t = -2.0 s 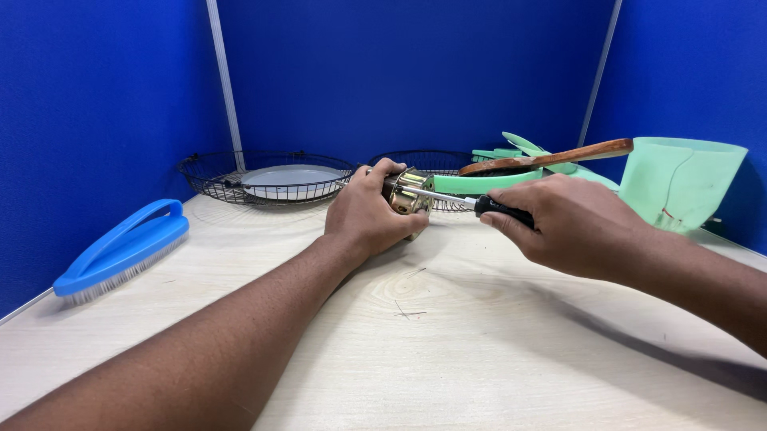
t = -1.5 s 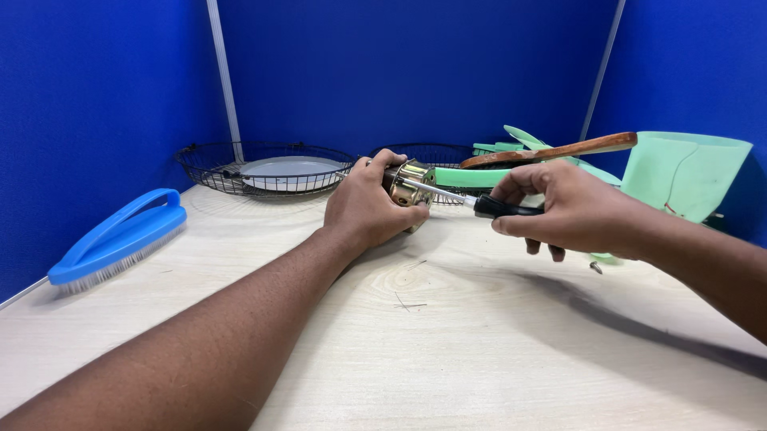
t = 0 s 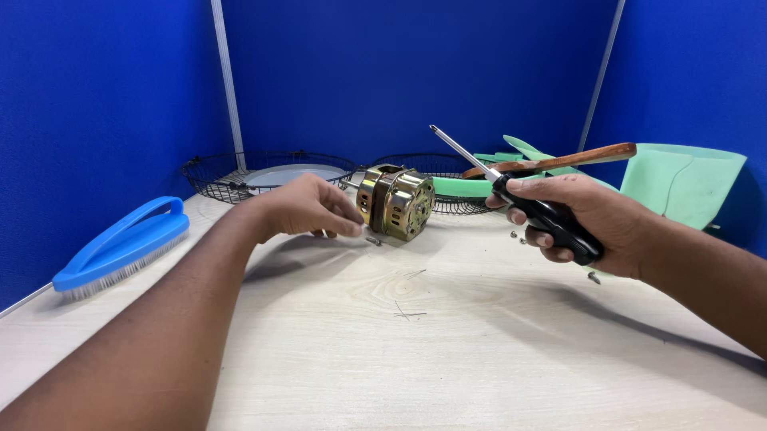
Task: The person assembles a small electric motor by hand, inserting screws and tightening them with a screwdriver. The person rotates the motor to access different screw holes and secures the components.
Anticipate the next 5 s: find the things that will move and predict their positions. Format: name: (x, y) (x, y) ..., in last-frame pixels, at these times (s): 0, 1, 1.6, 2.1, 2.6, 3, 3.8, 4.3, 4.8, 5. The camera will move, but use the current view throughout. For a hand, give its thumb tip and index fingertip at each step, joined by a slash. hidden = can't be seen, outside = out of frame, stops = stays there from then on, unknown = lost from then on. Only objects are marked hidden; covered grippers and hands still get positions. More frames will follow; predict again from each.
black-handled screwdriver: (518, 199) (483, 240) (497, 252) (497, 252) (497, 252) (497, 252) (497, 252) (517, 215) (522, 177) (522, 180)
long metal screw: (374, 241) (463, 242) (463, 252) (475, 236) (486, 219) (496, 206) (489, 209) (453, 178) (417, 148) (415, 150)
left hand: (358, 233)/(358, 225) (460, 240)/(469, 237) (465, 259)/(470, 253) (468, 259)/(474, 252) (478, 229)/(479, 225) (490, 211)/(489, 205) (485, 208)/(484, 211) (444, 166)/(446, 159) (411, 154)/(418, 151) (408, 153)/(416, 151)
right hand: (512, 186)/(499, 208) (493, 247)/(500, 212) (606, 249)/(600, 238) (591, 250)/(588, 241) (546, 200)/(537, 208) (504, 205)/(500, 218) (502, 210)/(496, 212) (531, 220)/(541, 235) (556, 187)/(535, 178) (554, 192)/(533, 179)

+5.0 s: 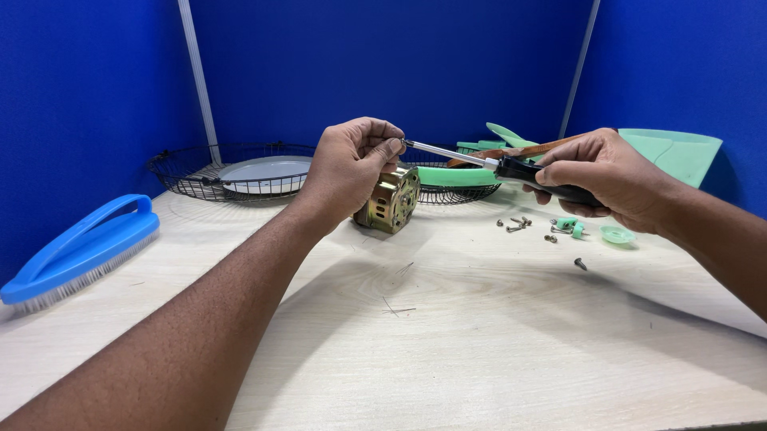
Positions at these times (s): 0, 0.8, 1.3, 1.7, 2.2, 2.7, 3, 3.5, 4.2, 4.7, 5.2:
black-handled screwdriver: (511, 169) (495, 183) (493, 175) (491, 187) (484, 188) (489, 185) (492, 189) (491, 192) (491, 189) (494, 186) (491, 193)
long metal screw: (400, 140) (380, 117) (378, 97) (378, 106) (376, 117) (379, 109) (388, 109) (386, 124) (382, 117) (380, 118) (380, 127)
left hand: (394, 143)/(402, 140) (384, 120)/(394, 123) (380, 100)/(396, 109) (382, 109)/(398, 117) (386, 118)/(395, 129) (381, 110)/(396, 115) (384, 110)/(403, 113) (385, 122)/(393, 122) (387, 121)/(390, 125) (381, 118)/(392, 123) (385, 126)/(391, 139)
right hand: (543, 181)/(521, 168) (516, 179)/(505, 211) (514, 174)/(505, 202) (510, 179)/(498, 214) (490, 192)/(490, 224) (506, 179)/(494, 210) (515, 179)/(502, 212) (512, 183)/(498, 214) (513, 179)/(498, 213) (517, 177)/(502, 211) (503, 182)/(498, 222)

